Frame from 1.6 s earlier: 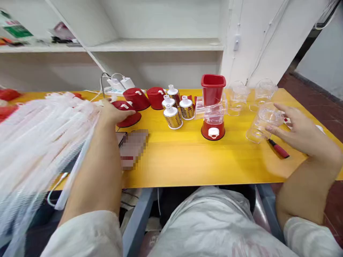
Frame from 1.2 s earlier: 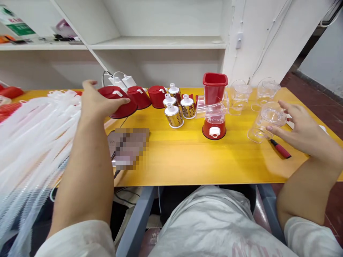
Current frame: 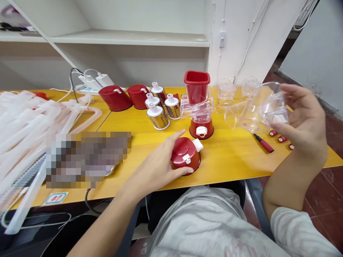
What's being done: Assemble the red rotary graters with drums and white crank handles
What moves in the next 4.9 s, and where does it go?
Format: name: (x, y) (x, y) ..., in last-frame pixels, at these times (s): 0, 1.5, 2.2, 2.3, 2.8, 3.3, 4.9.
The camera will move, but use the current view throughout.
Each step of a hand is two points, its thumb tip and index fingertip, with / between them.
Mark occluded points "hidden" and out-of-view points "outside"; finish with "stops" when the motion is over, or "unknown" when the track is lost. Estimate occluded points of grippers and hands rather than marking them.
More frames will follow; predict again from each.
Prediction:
red grater base: (185, 155) (177, 165) (184, 163) (184, 162) (184, 162) hidden (180, 164)
clear plastic grater housing: (258, 109) (177, 128) (182, 131) (183, 131) (188, 131) (189, 133) (186, 139)
left hand: (191, 168)/(184, 132) (174, 157)/(169, 109) (180, 179)/(194, 140) (182, 178)/(195, 142) (184, 176)/(192, 147) unknown
right hand: (275, 119)/(285, 80) (169, 142)/(136, 91) (169, 142)/(145, 118) (168, 143)/(147, 119) (162, 142)/(172, 120) (184, 155)/(125, 106) (178, 139)/(128, 133)

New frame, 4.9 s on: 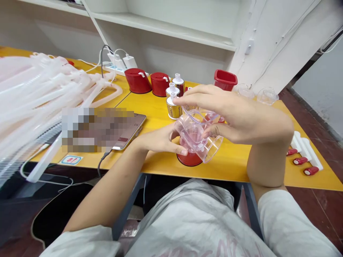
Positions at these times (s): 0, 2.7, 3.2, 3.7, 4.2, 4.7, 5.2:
red grater base: (190, 154) (185, 125) stops
clear plastic grater housing: (198, 133) (185, 95) stops
red grater base: (138, 81) (144, 80) (176, 120) (202, 152) (205, 155) stops
clear plastic grater housing: (267, 96) hidden hidden (275, 121) (222, 139) (195, 139) (208, 142)
left hand: (190, 157)/(202, 127) (181, 74)/(164, 25) unknown

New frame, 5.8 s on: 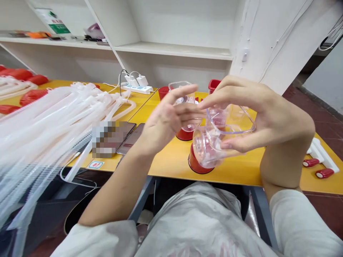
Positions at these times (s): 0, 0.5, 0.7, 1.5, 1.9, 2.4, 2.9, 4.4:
clear plastic grater housing: (219, 134) (207, 133) (207, 133) (205, 136) (207, 138) stops
left hand: (168, 111)/(195, 91) (203, 166)/(195, 134) (206, 159)/(200, 138) (209, 163)/(201, 139) (212, 164)/(203, 136) (212, 165)/(205, 137) (211, 166)/(195, 133) (212, 164)/(201, 137)
right hand: (221, 141)/(197, 115) (205, 134)/(185, 118) (209, 138)/(186, 115) (207, 139)/(189, 127) (202, 141)/(189, 128) (205, 138)/(195, 124) (199, 140)/(202, 127) (203, 138)/(192, 117)

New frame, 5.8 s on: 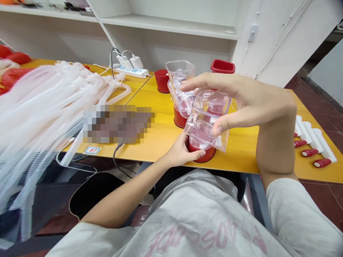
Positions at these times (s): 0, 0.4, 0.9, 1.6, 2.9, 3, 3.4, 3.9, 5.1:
clear plastic grater housing: (209, 120) (210, 122) (205, 126) (200, 127) (200, 125) (200, 125) (200, 126) (201, 126) (195, 125)
left hand: (207, 153)/(202, 128) (205, 154)/(200, 128) (206, 155)/(203, 127) (205, 158)/(205, 132) (205, 159)/(206, 133) (205, 158)/(205, 131) (206, 160)/(206, 132) stops
right hand: (205, 130)/(180, 97) (218, 129)/(183, 105) (207, 129)/(185, 125) (208, 131)/(173, 123) (190, 119)/(180, 101) (189, 119)/(181, 100) (187, 119)/(179, 100) (190, 122)/(173, 102) (195, 130)/(163, 117)

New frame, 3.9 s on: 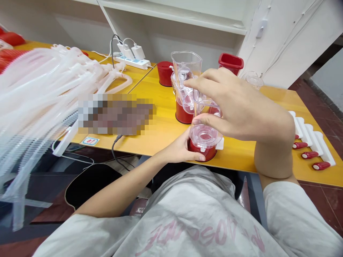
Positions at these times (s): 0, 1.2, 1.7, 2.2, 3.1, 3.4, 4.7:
red grater base: (203, 148) (203, 147) (203, 148) (204, 148) (204, 147) (203, 148) (201, 139)
clear plastic grater housing: (206, 121) (202, 120) (199, 123) (203, 124) (205, 122) (207, 113) (211, 109)
left hand: (207, 158)/(208, 130) (209, 158)/(208, 126) (209, 158)/(208, 126) (210, 157)/(209, 125) (211, 158)/(207, 121) (210, 159)/(208, 126) (199, 154)/(197, 115)
right hand: (196, 117)/(178, 95) (201, 126)/(168, 109) (204, 124)/(166, 120) (191, 114)/(175, 94) (195, 109)/(179, 90) (245, 96)/(219, 68) (207, 113)/(215, 96)

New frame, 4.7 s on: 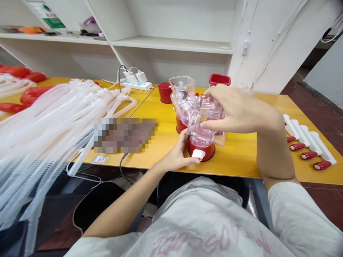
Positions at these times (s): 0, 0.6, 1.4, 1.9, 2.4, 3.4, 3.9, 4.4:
left hand: (201, 163)/(196, 126) (207, 159)/(189, 162) (203, 156)/(191, 169) (205, 154)/(205, 165) (206, 158)/(197, 166) (207, 159)/(194, 162) (202, 154)/(192, 163) (205, 152)/(199, 170)
right hand: (203, 124)/(209, 109) (203, 126)/(200, 105) (202, 129)/(203, 108) (205, 126)/(205, 108) (206, 127)/(206, 109) (206, 127)/(207, 109) (203, 127)/(204, 111) (206, 126)/(202, 106)

